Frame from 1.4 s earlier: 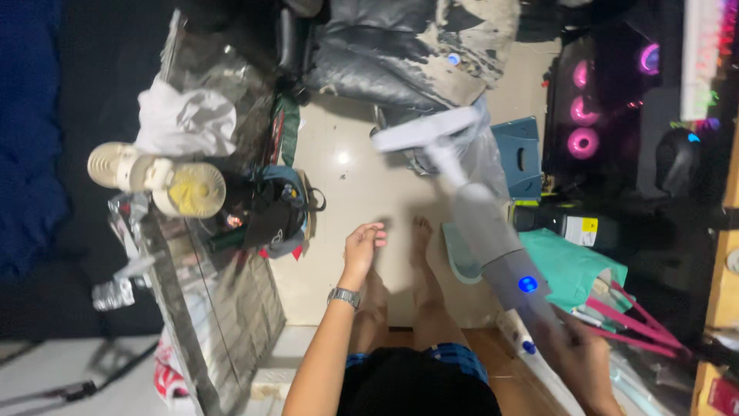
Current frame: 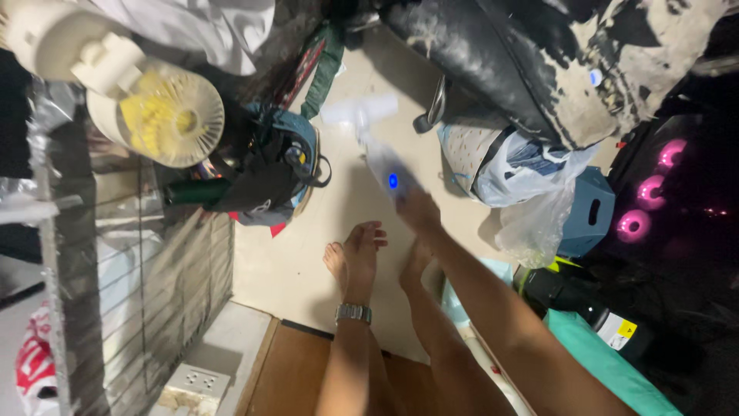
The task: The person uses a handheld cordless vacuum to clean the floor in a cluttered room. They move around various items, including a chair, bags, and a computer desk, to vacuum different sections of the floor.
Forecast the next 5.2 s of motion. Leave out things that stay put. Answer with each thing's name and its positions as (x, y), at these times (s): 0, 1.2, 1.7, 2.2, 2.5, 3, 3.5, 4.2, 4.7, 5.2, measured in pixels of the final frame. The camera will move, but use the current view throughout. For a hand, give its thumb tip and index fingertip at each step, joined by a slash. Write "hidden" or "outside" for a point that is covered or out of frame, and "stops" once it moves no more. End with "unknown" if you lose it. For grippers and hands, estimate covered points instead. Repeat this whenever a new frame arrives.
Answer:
white handheld vacuum body: (387, 171) (415, 237) (413, 214) (415, 265) (346, 259) (348, 293) (299, 288) (276, 308) (297, 282) (343, 273)
white T-shaped vacuum floor head: (359, 112) (409, 173) (406, 155) (354, 240) (291, 236) (284, 288) (236, 295) (232, 329) (237, 289) (275, 276)
left hand: (369, 230)/(379, 227) (386, 239)/(395, 238) (388, 261)/(396, 259) (384, 290)/(392, 286) (373, 309)/(381, 303) (337, 344)/(344, 336) (326, 357)/(333, 350) (331, 351)/(337, 345) (333, 347)/(342, 339) (345, 358)/(351, 349)
right hand: (398, 194)/(404, 190) (418, 264)/(425, 266) (420, 237)/(427, 245) (435, 287)/(440, 281) (366, 278)/(372, 274) (379, 317)/(382, 302) (329, 300)/(334, 292) (306, 319)/(305, 315) (322, 300)/(327, 286) (373, 288)/(372, 277)

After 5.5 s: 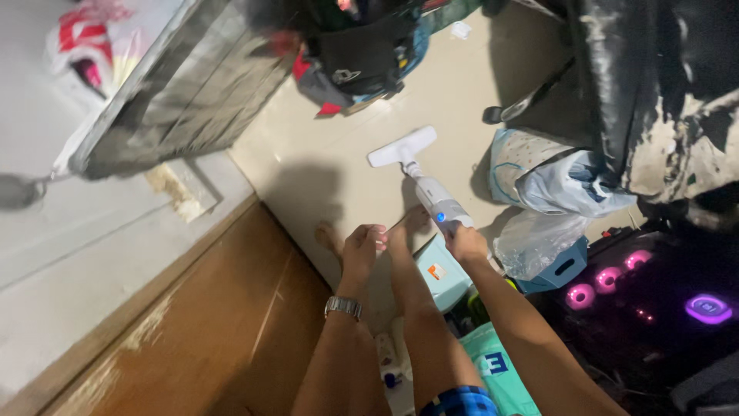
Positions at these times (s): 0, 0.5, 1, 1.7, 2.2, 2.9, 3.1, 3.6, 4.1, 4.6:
white handheld vacuum body: (439, 203) (474, 129) (476, 151) (451, 232) (399, 243) (349, 297) (362, 320) (353, 311) (317, 246) (390, 274)
white T-shaped vacuum floor head: (403, 148) (464, 70) (479, 85) (495, 214) (452, 231) (398, 304) (401, 331) (393, 331) (364, 264) (426, 294)
left hand: (375, 231)/(382, 231) (402, 221)/(409, 224) (441, 171)/(443, 180) (468, 143)/(461, 152) (429, 180)/(418, 183) (395, 219)/(384, 218) (383, 223)/(373, 221) (371, 227)/(361, 224) (365, 232)/(356, 234) (375, 213)/(364, 213)
right hand: (447, 236)/(456, 231) (464, 153)/(473, 157) (464, 171)/(469, 173) (432, 239)/(422, 246) (379, 236)/(371, 240) (330, 294)/(321, 296) (349, 313)/(338, 316) (341, 311)/(328, 312) (301, 240)/(292, 242) (381, 267)/(367, 265)

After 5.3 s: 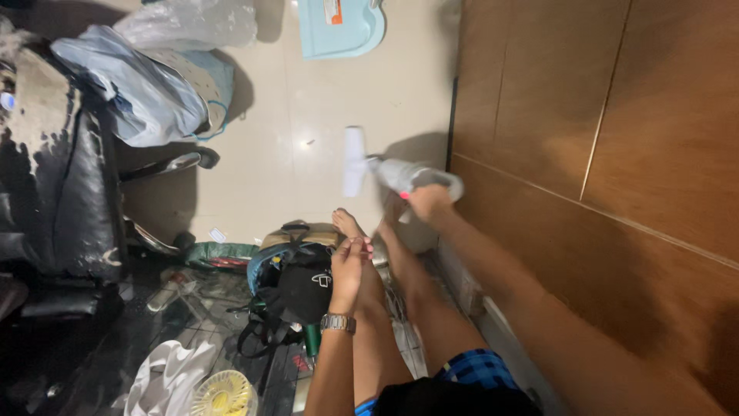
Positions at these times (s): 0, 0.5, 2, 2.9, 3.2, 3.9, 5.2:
white handheld vacuum body: (406, 178) (435, 161) (308, 270) (305, 269) (311, 261) (339, 231) (332, 238)
white T-shaped vacuum floor head: (356, 161) (385, 128) (173, 273) (130, 238) (144, 235) (223, 187) (137, 224)
left hand: (359, 241)/(369, 242) (371, 238)/(381, 239) (280, 250)/(285, 238) (290, 249)/(282, 243) (301, 241)/(283, 242) (317, 253)/(323, 251) (213, 229)/(234, 219)
right hand: (416, 203)/(418, 202) (454, 182)/(470, 173) (375, 310)/(382, 269) (350, 317)/(377, 317) (344, 289)/(381, 308) (366, 248)/(398, 268) (396, 280)/(416, 244)

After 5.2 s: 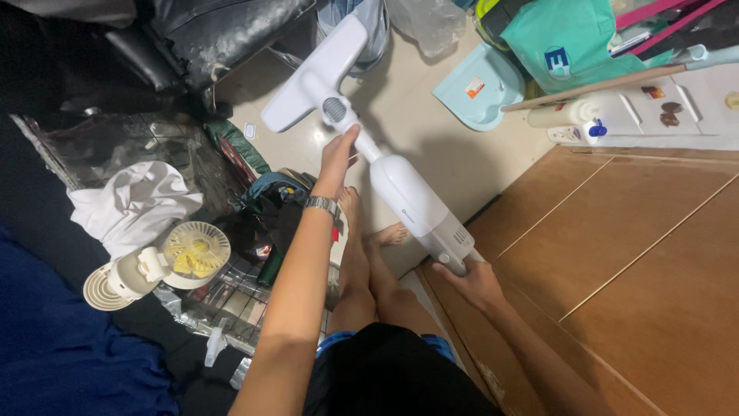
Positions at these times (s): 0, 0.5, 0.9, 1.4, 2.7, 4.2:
white handheld vacuum body: (418, 208) (397, 217) (396, 216) (422, 191) (422, 128) outside
white T-shaped vacuum floor head: (316, 75) (277, 97) (206, 129) (234, 127) (221, 96) (189, 7)
left hand: (354, 129)/(361, 137) (336, 125)/(332, 132) (281, 133)/(281, 141) (282, 152)/(279, 162) (216, 172)/(183, 160) (236, 31)/(263, 43)
right hand: (438, 269)/(456, 260) (425, 274)/(445, 271) (440, 274)/(455, 259) (453, 237)/(467, 261) (450, 183)/(462, 213) outside/(374, 24)

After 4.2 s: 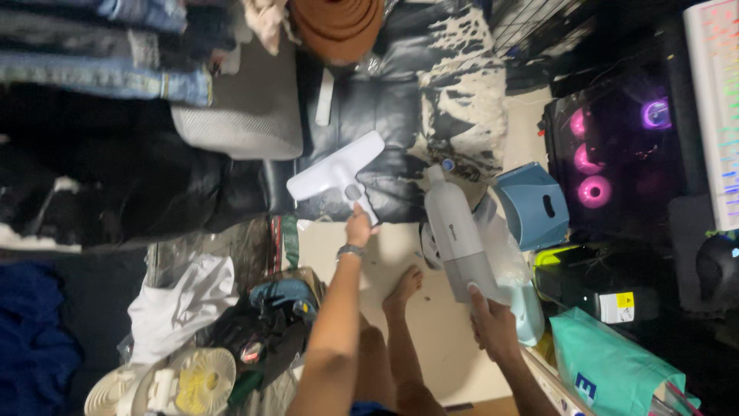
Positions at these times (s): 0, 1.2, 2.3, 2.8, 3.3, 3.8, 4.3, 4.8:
white handheld vacuum body: (457, 239) (436, 244) (452, 271) (440, 289) (425, 289) (427, 303) (499, 252) (509, 251)
white T-shaped vacuum floor head: (337, 168) (352, 172) stops
narrow white crevice nozzle: (324, 97) (363, 96) (398, 141) (388, 178) (338, 200) (357, 201) (481, 153) (490, 161)
left hand: (358, 198)/(371, 211) (384, 126)/(379, 105) (429, 175)/(411, 155) (421, 210)/(413, 199) (353, 169)/(347, 171) (368, 182)/(353, 184) (364, 225)/(366, 228) (355, 223)/(353, 226)
right hand: (474, 290)/(474, 323) (454, 315)/(459, 326) (476, 345)/(484, 351) (459, 366)/(467, 368) (460, 362)/(471, 347) (462, 394)/(462, 373) (497, 321)/(505, 313) (513, 315)/(512, 322)

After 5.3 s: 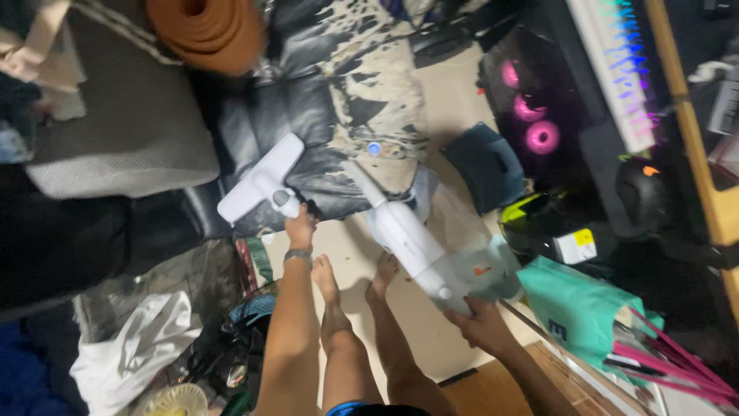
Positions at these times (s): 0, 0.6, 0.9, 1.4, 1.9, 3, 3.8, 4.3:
white handheld vacuum body: (416, 250) (454, 258) (461, 258) (460, 249) (353, 288) outside outside outside
white T-shaped vacuum floor head: (262, 179) (348, 233) (348, 239) (208, 359) outside outside outside outside
narrow white crevice nozzle: (363, 183) (437, 171) (442, 176) (420, 168) (212, 230) outside (550, 383) outside
left hand: (305, 200)/(308, 209) (339, 270)/(338, 273) (335, 260)/(334, 268) (266, 317)/(278, 320) (209, 365)/(228, 360) outside (338, 366)/(336, 369) (396, 369)/(384, 372)
right hand: (447, 312)/(455, 318) (452, 328)/(454, 324) (459, 323)/(456, 312) (473, 295)/(468, 290) (401, 343)/(406, 334) outside outside outside

